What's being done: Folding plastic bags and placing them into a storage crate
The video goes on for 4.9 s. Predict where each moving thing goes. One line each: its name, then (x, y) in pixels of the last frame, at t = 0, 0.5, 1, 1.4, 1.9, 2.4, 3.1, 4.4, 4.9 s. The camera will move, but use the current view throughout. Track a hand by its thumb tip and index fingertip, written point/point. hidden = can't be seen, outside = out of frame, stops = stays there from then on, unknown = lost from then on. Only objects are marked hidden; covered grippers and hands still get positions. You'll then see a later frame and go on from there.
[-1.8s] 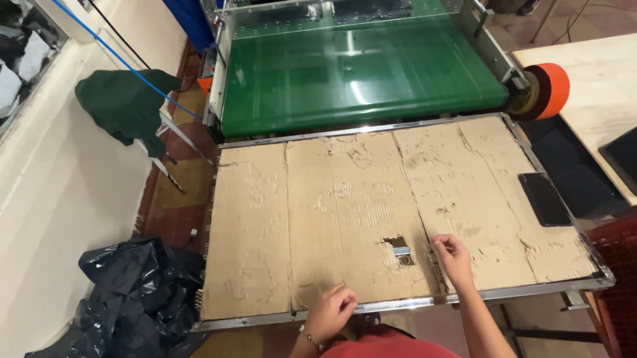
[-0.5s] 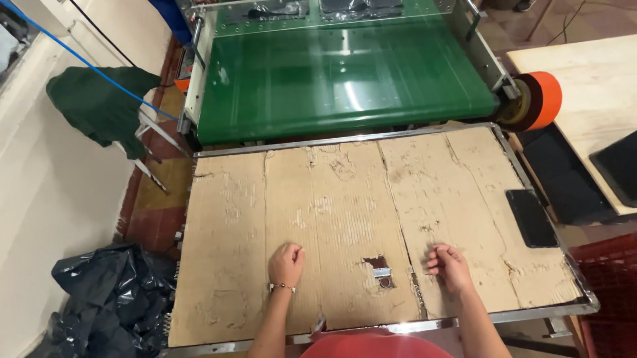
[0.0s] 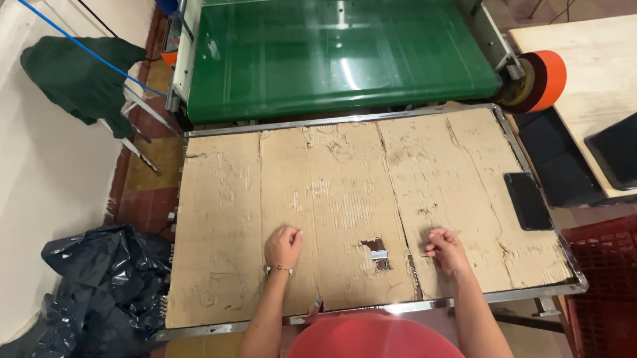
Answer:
right hand: (429, 235)/(431, 232) (434, 227)/(434, 242) (433, 226)/(438, 243) (431, 226)/(439, 245) (431, 226)/(439, 245) (431, 227)/(439, 245) (426, 228)/(431, 242) (424, 227)/(437, 244) (423, 228)/(438, 244)

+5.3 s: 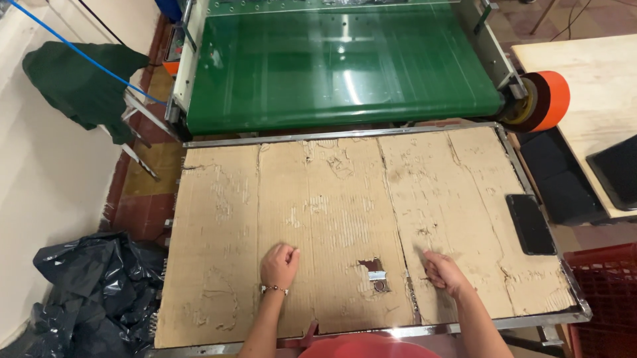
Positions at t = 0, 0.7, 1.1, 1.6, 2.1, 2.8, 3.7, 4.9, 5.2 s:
stack of dark grey plastic bags: outside outside outside outside outside outside (254, 135) (249, 274) (240, 285)
left hand: (297, 250)/(291, 258) (296, 250)/(290, 259) (296, 250)/(290, 259) (296, 251)/(290, 259) (296, 245)/(294, 252) (283, 153)/(284, 159) (256, 216)/(260, 217) (265, 323)/(263, 326) (278, 356)/(266, 331)
right hand: (423, 250)/(437, 267) (423, 251)/(438, 268) (423, 251)/(438, 268) (424, 251)/(437, 267) (415, 255)/(429, 271) (405, 150)/(398, 152) (394, 248)/(356, 253) (342, 283)/(346, 287) (344, 290)/(346, 287)

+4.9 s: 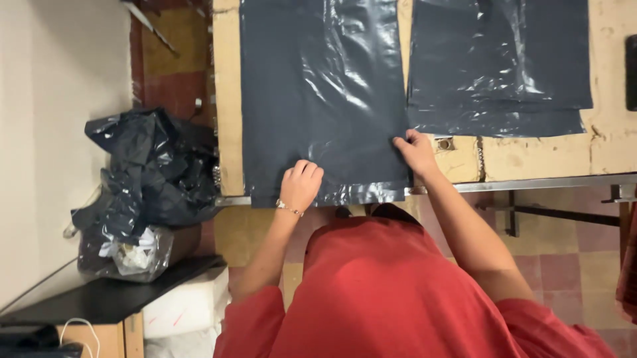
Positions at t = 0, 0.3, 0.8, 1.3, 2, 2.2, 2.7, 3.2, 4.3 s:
stack of dark grey plastic bags: (323, 94) (320, 99) (315, 112) (315, 135) (326, 52) (326, 48) (324, 43) (320, 39) (342, 110)
left hand: (321, 172)/(318, 175) (336, 198)/(323, 178) (267, 204)/(272, 191) (248, 210)/(248, 218) (266, 93)/(259, 99) (265, 89)/(257, 95) (286, 78)/(256, 63) (318, 61)/(324, 50) (310, 172)/(307, 172)
right hand: (396, 140)/(400, 143) (400, 144)/(402, 142) (400, 118)/(396, 94) (486, 164)/(485, 152) (383, 10)/(392, 6) (382, 8)/(391, 5) (373, 4)/outside outside (330, 165)/(320, 149)

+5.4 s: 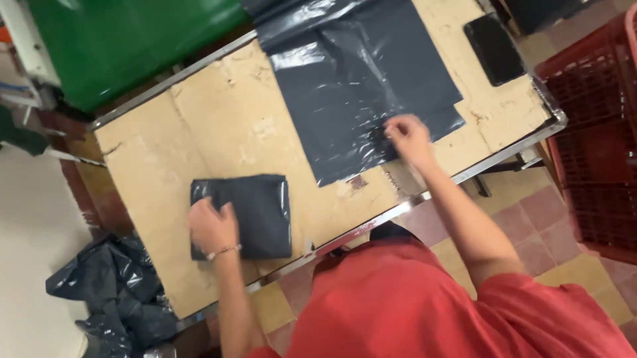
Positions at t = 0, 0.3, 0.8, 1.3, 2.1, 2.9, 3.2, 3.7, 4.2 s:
stack of dark grey plastic bags: (358, 75) (337, 76) (329, 83) (331, 81) (341, 92) (367, 101) (417, 191) (353, 114) (353, 131)
left hand: (227, 206)/(209, 199) (360, 155)/(347, 122) (355, 157)/(341, 128) (382, 134)/(378, 103) (389, 151)/(384, 159) (377, 202)/(377, 198) outside (293, 36)/(284, 33) (287, 41)/(282, 45)
right hand: (385, 128)/(386, 123) (416, 94)/(444, 72) (403, 83)/(408, 80) (422, 70)/(421, 83) (427, 91)/(432, 99) (472, 125)/(489, 112) outside/(631, 207) (424, 9)/(438, 12) (370, 9)/outside

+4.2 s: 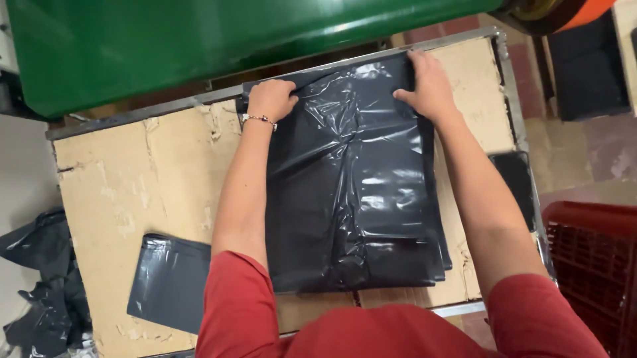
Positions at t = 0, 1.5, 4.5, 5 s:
stack of dark grey plastic bags: (350, 174) outside hidden (252, 342)
left hand: (293, 97)/(287, 99) outside unknown
right hand: (395, 94)/(409, 52) outside unknown

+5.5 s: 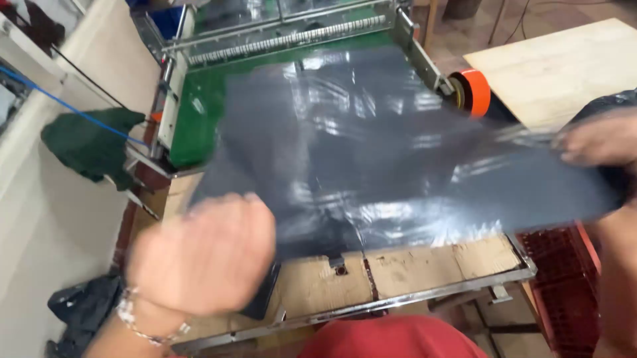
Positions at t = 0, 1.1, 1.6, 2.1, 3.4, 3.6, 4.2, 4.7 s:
stack of dark grey plastic bags: (368, 159) (390, 318) (538, 300) outside outside outside outside outside
left hand: (248, 229)/(247, 215) outside/(349, 310) (358, 275)/(340, 245) (432, 325)/(428, 320) outside outside outside outside
right hand: (561, 186)/(570, 161) (449, 305)/(439, 287) unknown

